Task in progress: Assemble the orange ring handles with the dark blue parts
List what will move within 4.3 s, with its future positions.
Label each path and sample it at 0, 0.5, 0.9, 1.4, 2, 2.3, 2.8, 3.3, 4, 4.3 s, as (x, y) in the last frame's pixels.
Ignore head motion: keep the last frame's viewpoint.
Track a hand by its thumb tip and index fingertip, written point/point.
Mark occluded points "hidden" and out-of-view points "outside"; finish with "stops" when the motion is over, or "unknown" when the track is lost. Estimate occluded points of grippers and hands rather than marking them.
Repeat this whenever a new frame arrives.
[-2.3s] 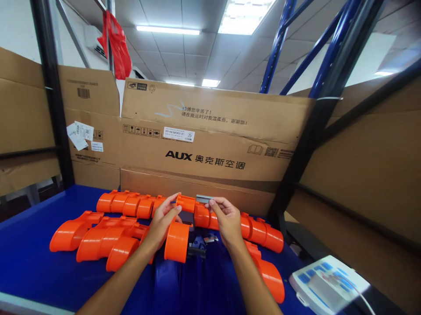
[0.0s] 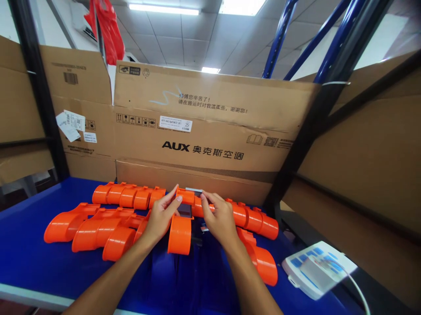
orange ring handle: (181, 228) (181, 232) (175, 229) (176, 229) (184, 234) (185, 236) (177, 233) (175, 233) (179, 237) (179, 237)
small metal blade: (194, 191) (188, 191) (183, 188) (184, 188) (183, 188) (183, 189) (183, 189) (181, 189) (185, 193) (184, 192)
black roller: (197, 242) (197, 242) (194, 241) (201, 211) (193, 195) (192, 197) (183, 193) (180, 194) (184, 197) (183, 197)
small dark blue side plate: hidden hidden hidden hidden hidden hidden hidden (201, 223) (201, 199) (197, 200)
left hand: (182, 197)/(178, 185) (184, 199)/(179, 185) (177, 194)/(175, 183) (178, 194)/(176, 184) (186, 201)/(183, 187) (187, 203)/(185, 188) (180, 203)/(178, 187) (179, 200)/(176, 189) (185, 201)/(181, 193) (185, 200)/(181, 193)
right hand: (200, 197)/(195, 191) (205, 206)/(200, 207) (202, 244)/(201, 238) (209, 216)/(209, 216) (200, 201)/(198, 193) (199, 202)/(196, 195) (205, 207)/(200, 196) (203, 225)/(200, 221) (203, 198)/(207, 202) (197, 203)/(200, 208)

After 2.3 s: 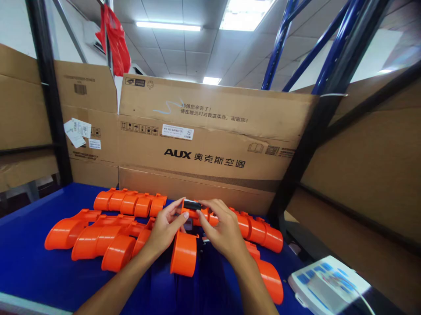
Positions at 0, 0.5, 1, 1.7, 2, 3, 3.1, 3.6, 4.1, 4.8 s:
orange ring handle: (185, 246) (177, 242) (175, 242) (179, 247) (179, 246) (178, 250) (178, 254) (178, 256) (177, 247) (172, 240)
black roller: (192, 206) (183, 201) (181, 202) (185, 206) (184, 205) (186, 205) (187, 207) hidden hidden hidden
small dark blue side plate: hidden hidden (202, 232) (202, 207) (197, 208) (194, 210) (196, 212) (187, 213) (176, 205) (166, 199)
left hand: (188, 211)/(186, 196) (181, 211)/(179, 195) (180, 208)/(177, 197) (185, 209)/(181, 200) (185, 208)/(181, 200) (186, 209)/(181, 192) (188, 211)/(183, 193) (191, 216)/(192, 202) (177, 204)/(187, 203) (164, 198)/(176, 198)
right hand: (199, 210)/(196, 203) (206, 216)/(201, 205) (204, 234)/(201, 231) (203, 207)/(207, 210) (198, 212)/(200, 217) (204, 205)/(202, 195) (203, 205)/(199, 194) (192, 210)/(197, 208) (205, 203)/(205, 215) (194, 251)/(193, 252)

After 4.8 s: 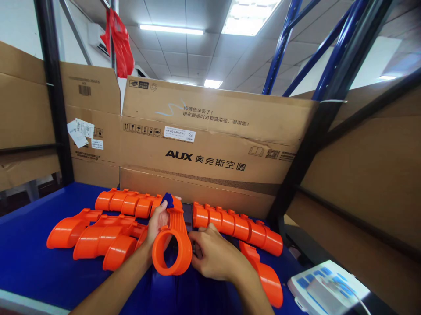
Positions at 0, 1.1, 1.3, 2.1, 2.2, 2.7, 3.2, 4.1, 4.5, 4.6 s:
orange ring handle: (173, 242) (183, 268) (182, 261) (192, 239) (193, 233) (195, 231) (186, 222) (196, 219) (195, 214) (194, 212)
small dark blue side plate: (168, 200) (193, 223) (186, 215) (175, 205) (174, 204) (176, 205) (179, 204) (184, 201) hidden hidden
curved dark blue cover: (192, 254) (210, 237) (204, 226) (200, 206) (203, 210) (199, 212) (196, 214) (205, 207) (205, 193) (204, 192)
left hand: (165, 200)/(177, 200) (193, 224)/(200, 214) (188, 215)/(194, 207) (178, 208)/(177, 200) (177, 207)/(173, 199) (180, 209)/(174, 196) (176, 209)/(174, 191) (175, 209)/(175, 189) (193, 227)/(196, 198) (190, 223)/(194, 195)
right hand: (195, 253)/(194, 253) (211, 205)/(218, 208) (212, 201)/(208, 204) (201, 211)/(199, 202) (203, 211)/(199, 201) (197, 213)/(194, 202) (193, 222)/(196, 200) (201, 213)/(205, 197) (209, 203)/(196, 208) (209, 202)/(195, 210)

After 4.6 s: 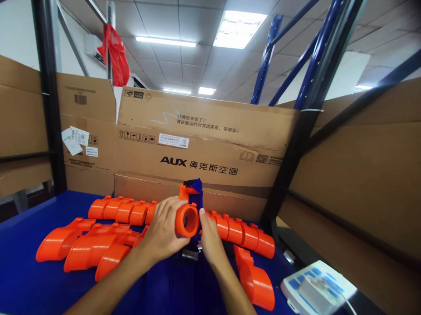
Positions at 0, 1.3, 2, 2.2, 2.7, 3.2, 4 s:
orange ring handle: (186, 217) (164, 214) stops
orange ring handle: (152, 212) (151, 214) (164, 191) (191, 225) (202, 245) (171, 247) (171, 247)
left hand: (184, 229)/(187, 201) (148, 220)/(161, 202) (161, 204)/(172, 182) (182, 244)/(204, 216) (193, 223)/(196, 202) (171, 216)/(172, 205) (171, 216)/(172, 206)
right hand: (201, 207)/(188, 215) (226, 204)/(209, 208) (222, 203)/(207, 202) (219, 202)/(211, 195) (210, 205)/(204, 210) (200, 244)/(197, 242) (198, 260)/(195, 256)

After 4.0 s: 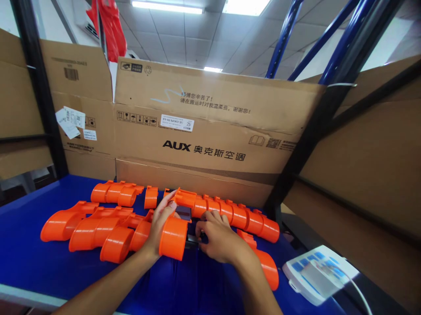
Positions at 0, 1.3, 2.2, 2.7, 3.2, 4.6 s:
orange ring handle: (175, 231) (183, 234) (184, 232) (185, 233) (187, 236) hidden
small metal blade: (194, 239) (206, 197) (206, 197) (206, 197) (199, 197) hidden
left hand: (175, 201)/(175, 191) (182, 204)/(181, 190) (181, 204)/(181, 191) (181, 204)/(182, 193) (185, 207)/(183, 192) unknown
right hand: (203, 242)/(199, 239) (210, 197)/(209, 202) (213, 196)/(210, 209) (212, 199)/(211, 210) (206, 201)/(202, 207) (192, 239)/(192, 238)

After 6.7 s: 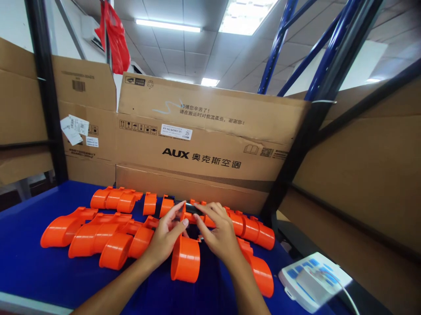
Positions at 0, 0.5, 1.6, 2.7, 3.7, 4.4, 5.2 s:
orange ring handle: (186, 250) (176, 248) (182, 253) (181, 254) (183, 261) (179, 258) (174, 245)
black roller: (193, 209) (182, 209) (185, 212) (186, 213) (188, 214) hidden hidden
small dark blue side plate: hidden hidden (203, 214) (196, 219) (198, 218) (189, 218) (170, 204)
left hand: (187, 219)/(186, 202) (180, 214)/(177, 202) (185, 215)/(181, 205) (186, 217)/(182, 206) (191, 220)/(190, 205) (189, 219)/(195, 214) (169, 203)/(180, 209)
right hand: (197, 215)/(193, 205) (204, 216)/(200, 212) (203, 213)/(205, 213) (194, 222)/(201, 232) (202, 210)/(193, 203) (192, 212)/(195, 212) (192, 254)/(200, 255)

